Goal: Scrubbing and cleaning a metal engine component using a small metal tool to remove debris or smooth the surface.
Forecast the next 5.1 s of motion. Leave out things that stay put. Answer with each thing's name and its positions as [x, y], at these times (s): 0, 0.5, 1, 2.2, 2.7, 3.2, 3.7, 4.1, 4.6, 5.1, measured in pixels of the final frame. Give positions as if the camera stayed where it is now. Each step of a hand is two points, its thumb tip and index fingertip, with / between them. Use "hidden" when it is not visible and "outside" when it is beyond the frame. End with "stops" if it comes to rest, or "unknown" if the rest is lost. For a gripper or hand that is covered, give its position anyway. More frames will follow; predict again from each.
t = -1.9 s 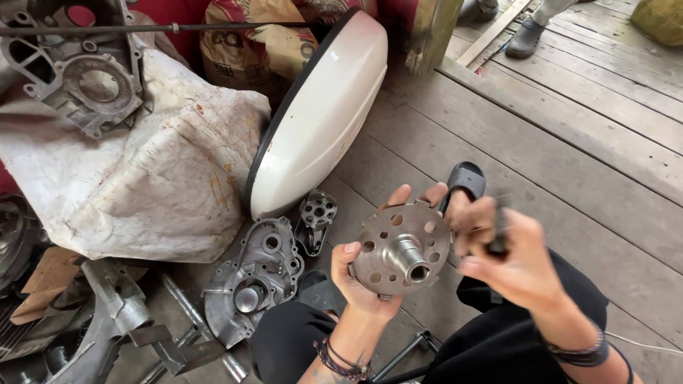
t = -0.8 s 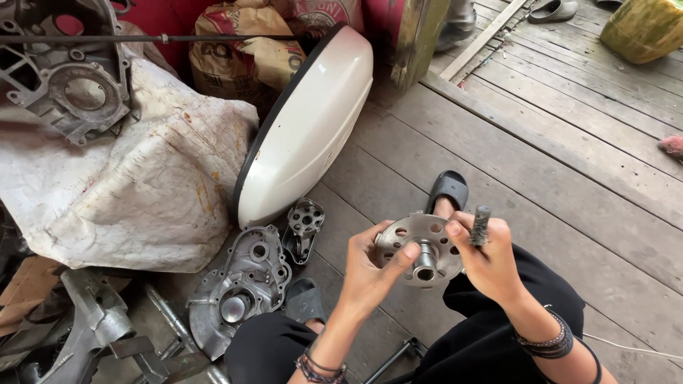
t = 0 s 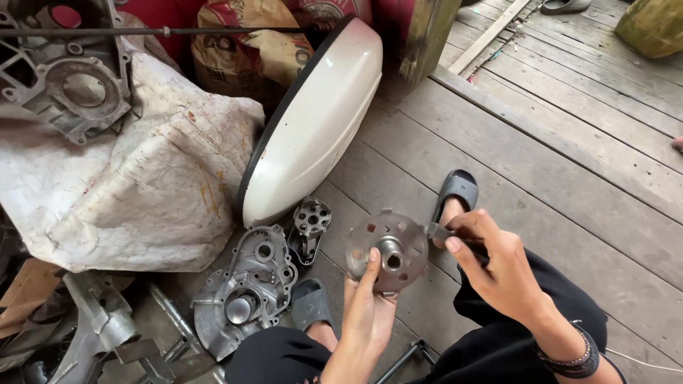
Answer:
round perforated metal plate with hub: [387, 251] [385, 259] [384, 258] [395, 261] [391, 258] [390, 254] [393, 255] [393, 255] [406, 261] [410, 265]
dark gray wire brush: [461, 241] [431, 274] [420, 286] [435, 278] [439, 273] [425, 265] [436, 252] [468, 233] [472, 234] [480, 226]
left hand: [373, 255]/[379, 242] [379, 260]/[387, 259] [383, 256]/[391, 267] [399, 259]/[405, 255] [391, 255]/[398, 249] [388, 250]/[396, 263] [394, 255]/[404, 254] [384, 252]/[392, 241] [413, 260]/[410, 230] [420, 266]/[420, 241]
right hand: [451, 244]/[455, 230] [418, 264]/[430, 266] [412, 267]/[419, 259] [428, 254]/[437, 247] [428, 258]/[428, 244] [421, 268]/[431, 262] [430, 258]/[436, 251] [455, 232]/[465, 216] [447, 248]/[452, 222] [454, 239]/[466, 229]

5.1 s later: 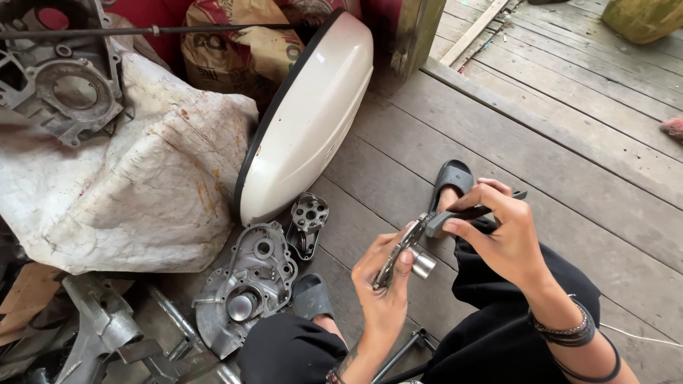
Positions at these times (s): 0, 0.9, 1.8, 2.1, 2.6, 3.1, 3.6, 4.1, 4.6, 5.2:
round perforated metal plate with hub: [404, 253] [407, 257] [411, 258] [411, 257] [418, 258] [418, 255] [415, 252] [417, 253] [416, 248] [448, 245]
dark gray wire brush: [472, 212] [462, 219] [464, 220] [460, 229] [465, 230] [457, 244] [463, 239] [521, 199] [521, 193] [517, 228]
left hand: [414, 253]/[413, 229] [418, 256]/[417, 232] [422, 260]/[420, 232] [426, 259]/[425, 234] [456, 279]/[435, 241] [439, 283]/[429, 224] [433, 280]/[427, 223] [445, 279]/[435, 231] [426, 266]/[408, 231] [430, 258]/[423, 238]
right hand: [447, 226]/[459, 216] [435, 242]/[451, 230] [442, 237]/[454, 223] [435, 253]/[446, 234] [434, 255]/[448, 236] [424, 274]/[434, 253] [428, 267]/[443, 250] [481, 210]/[500, 197] [518, 215]/[489, 197] [468, 222]/[470, 220]

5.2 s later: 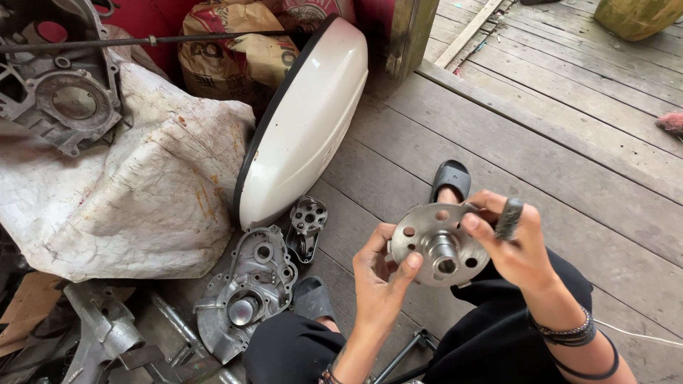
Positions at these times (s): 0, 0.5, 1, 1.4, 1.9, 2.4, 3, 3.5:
round perforated metal plate with hub: [441, 245] [439, 249] [442, 249] [450, 291] [392, 224] [392, 232] [396, 248] [390, 252]
dark gray wire brush: [508, 226] [508, 231] [511, 219] [482, 239] [463, 209] [456, 220] [436, 244] [434, 239]
left hand: [422, 258]/[415, 239] [411, 247]/[413, 241] [409, 246]/[416, 242] [446, 273]/[450, 278] [380, 240]/[380, 218] [373, 247]/[374, 219] [397, 262]/[388, 257] [388, 268]/[381, 263]
right hand: [460, 221]/[462, 219] [459, 225]/[463, 226] [461, 218]/[460, 220] [444, 253]/[442, 252] [473, 207]/[460, 204] [467, 214]/[450, 205] [426, 234]/[422, 243] [422, 237]/[432, 250]

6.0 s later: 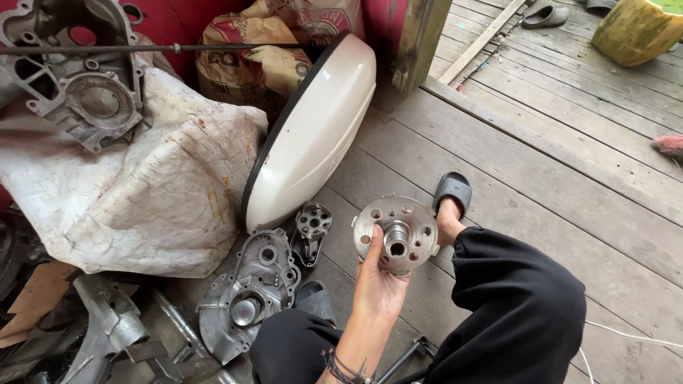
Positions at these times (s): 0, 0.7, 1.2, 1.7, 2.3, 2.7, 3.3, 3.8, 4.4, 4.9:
round perforated metal plate with hub: [396, 235] [384, 237] [389, 241] [383, 245] [387, 245] [382, 241] [387, 245] [393, 245] [397, 248] [376, 244]
dark gray wire brush: hidden [445, 224] [444, 239] [442, 245] [440, 247] [440, 247] [439, 252] [438, 253] [443, 253] [429, 257]
left hand: [375, 231]/[387, 223] [381, 258]/[366, 231] [385, 245]/[393, 241] [371, 255]/[357, 245] [375, 247]/[370, 236] [368, 249]/[365, 235] [377, 246]/[384, 235] [392, 248]/[399, 244] [392, 251]/[399, 250] [365, 247]/[361, 233]
right hand: outside/[469, 371] [424, 229]/[433, 212] [428, 236]/[436, 225] [426, 239]/[434, 230] [422, 241]/[428, 231] [425, 240]/[433, 227] [424, 243]/[430, 230] [426, 243]/[435, 234] [431, 242]/[438, 234] [417, 251]/[424, 242]

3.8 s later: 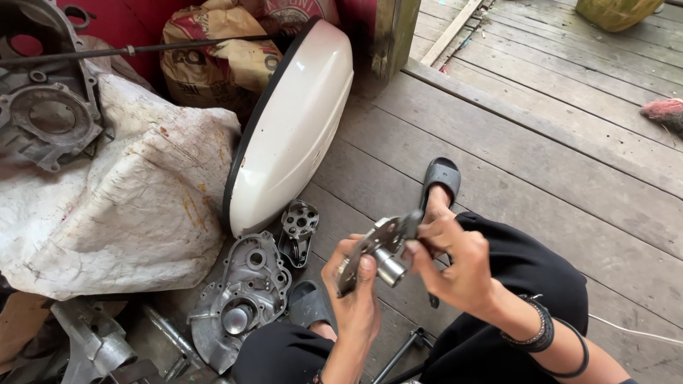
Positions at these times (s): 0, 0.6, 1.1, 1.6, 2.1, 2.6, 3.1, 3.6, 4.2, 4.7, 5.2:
round perforated metal plate with hub: [374, 254] [378, 257] [359, 249] [359, 248] [364, 250] [366, 250] [383, 249] [384, 252] [387, 260] [395, 267] [390, 267]
dark gray wire brush: [423, 256] [427, 256] [414, 261] [412, 256] [419, 261] [418, 261] [466, 224] [445, 215] [440, 231] [443, 244] [441, 241]
left hand: [371, 259]/[380, 251] [371, 262]/[380, 257] [346, 254]/[344, 237] [349, 257]/[345, 238] [353, 260]/[349, 243] [355, 256]/[353, 238] [378, 249]/[384, 234] [391, 250]/[400, 234] [357, 272]/[395, 241] [370, 292]/[404, 253] [369, 295]/[399, 254]
right hand: [410, 245]/[418, 237] [414, 245]/[421, 237] [401, 255]/[407, 246] [401, 254]/[408, 244] [408, 256]/[412, 247] [407, 256]/[413, 249] [441, 222]/[441, 209] [426, 232]/[427, 212] [412, 248]/[427, 229] [417, 273]/[436, 247] [412, 275]/[435, 250]

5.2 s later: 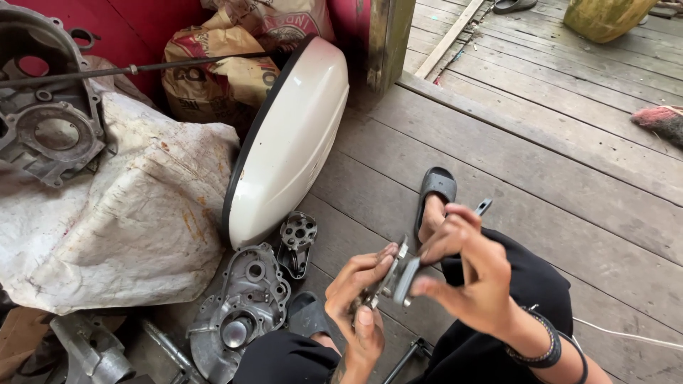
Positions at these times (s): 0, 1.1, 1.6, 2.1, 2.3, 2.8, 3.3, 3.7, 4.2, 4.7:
dark gray wire brush: [435, 251] [430, 246] [440, 242] [454, 236] [461, 233] [456, 237] [444, 241] [446, 244] [464, 233] [437, 252]
left hand: [365, 305]/[395, 265] [347, 300]/[386, 259] [347, 292]/[388, 256] [359, 281]/[393, 256] [361, 281]/[394, 256] [363, 279]/[396, 257] [370, 275]/[399, 257] [369, 271]/[403, 265] [353, 264]/[398, 258] [334, 267]/[353, 254]
right hand: [408, 285]/[430, 260] [401, 273]/[418, 252] [404, 267]/[424, 255] [412, 267]/[431, 256] [413, 264]/[431, 252] [411, 272]/[431, 256] [410, 265]/[431, 247] [407, 269]/[424, 251] [422, 252]/[442, 240] [403, 254]/[431, 253]

